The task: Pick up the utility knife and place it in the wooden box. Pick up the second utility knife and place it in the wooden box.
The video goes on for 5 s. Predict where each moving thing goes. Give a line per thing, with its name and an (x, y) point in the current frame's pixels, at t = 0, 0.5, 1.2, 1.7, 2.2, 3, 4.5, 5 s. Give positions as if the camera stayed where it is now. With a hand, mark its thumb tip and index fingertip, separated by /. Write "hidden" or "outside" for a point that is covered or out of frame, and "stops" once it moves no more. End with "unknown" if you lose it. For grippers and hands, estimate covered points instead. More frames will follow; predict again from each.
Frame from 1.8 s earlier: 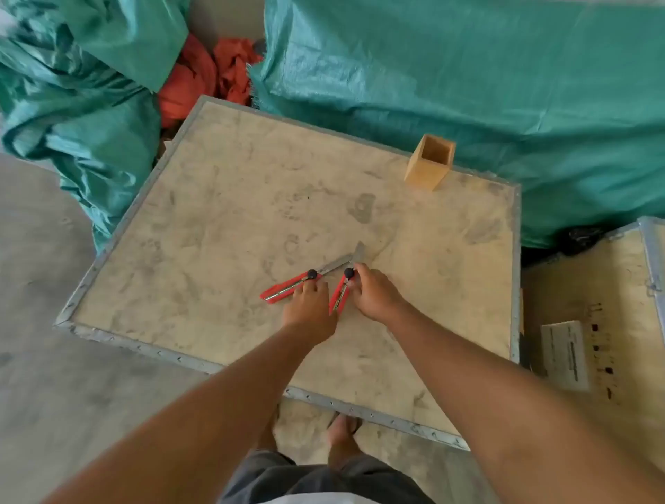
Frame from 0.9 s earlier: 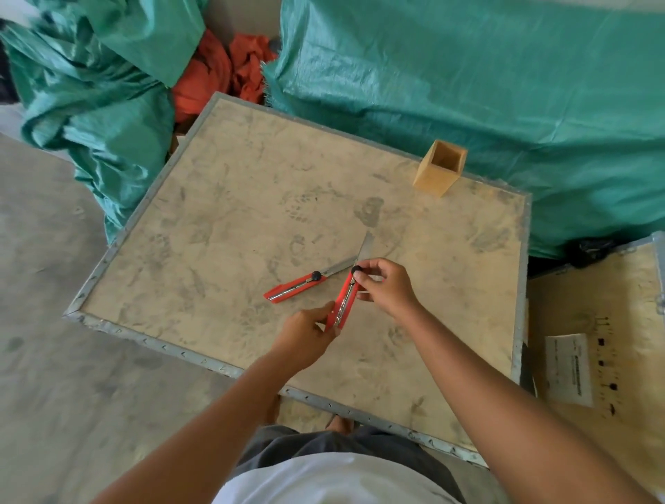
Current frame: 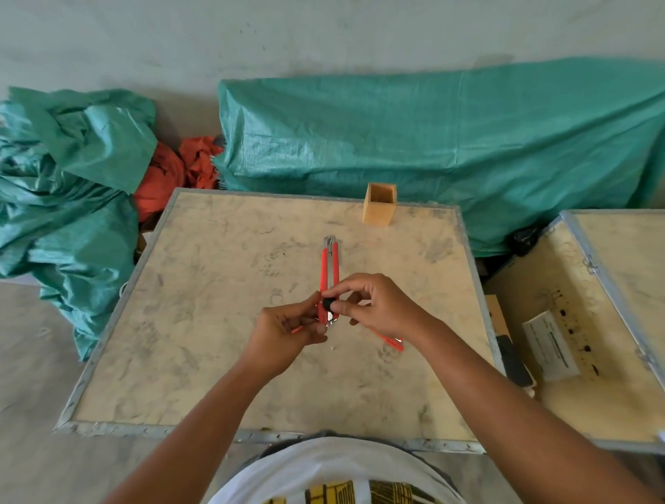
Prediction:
red utility knife: (329, 282) (343, 285) (369, 253) (399, 180) (391, 181) (390, 192) stops
red utility knife: (299, 328) (299, 328) (299, 328) (299, 328) (299, 328) (299, 328) (305, 322) (346, 305)
left hand: (322, 330)/(325, 297) (332, 337)/(335, 301) (353, 296)/(361, 262) (384, 209)/(388, 188) (380, 202)/(377, 185) (342, 228)/(333, 214) (284, 343)/(291, 316) (335, 340)/(341, 303)
right hand: (332, 307)/(323, 293) (339, 315)/(341, 302) (374, 262)/(368, 252) (401, 190)/(399, 180) (393, 188)/(389, 181) (361, 224)/(359, 215) (309, 302)/(309, 296) (357, 277)/(352, 266)

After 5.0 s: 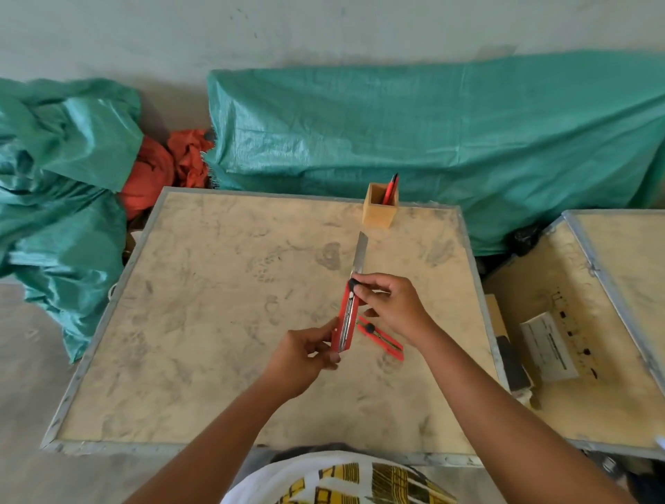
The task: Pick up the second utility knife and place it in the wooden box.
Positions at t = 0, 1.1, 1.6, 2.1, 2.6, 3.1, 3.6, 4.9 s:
red utility knife: (346, 317) (362, 293) (351, 278) (356, 273) (372, 259) (395, 204) (391, 175) (381, 190)
left hand: (335, 357)/(341, 319) (355, 348)/(356, 315) (343, 337)/(344, 299) (347, 331)/(346, 294) (362, 315)/(364, 278) (376, 239)/(389, 208) (382, 198)/(380, 177) (377, 270)/(364, 252)
right hand: (357, 290)/(352, 278) (363, 324)/(357, 313) (351, 313)/(346, 294) (354, 308)/(354, 289) (363, 290)/(374, 280) (396, 216)/(395, 197) (395, 186)/(391, 171) (398, 262)/(391, 252)

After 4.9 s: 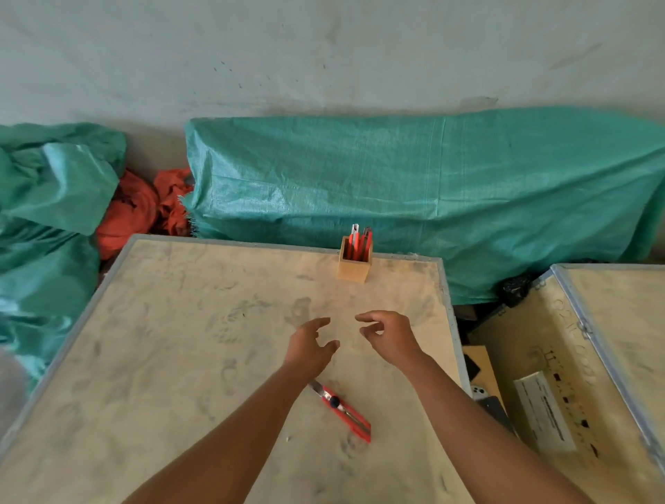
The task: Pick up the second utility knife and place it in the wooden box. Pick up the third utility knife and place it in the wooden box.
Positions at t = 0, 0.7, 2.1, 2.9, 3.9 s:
red utility knife: (345, 412) (346, 415) (290, 378) (291, 374) (362, 275)
left hand: (339, 341)/(328, 319) (354, 442)/(332, 409) (274, 416)/(283, 383) (270, 415)/(282, 376) (342, 305)/(350, 280)
right hand: (364, 331)/(357, 318) (345, 399)/(326, 395) (291, 415)/(283, 397) (281, 417)/(283, 392) (368, 279)/(366, 259)

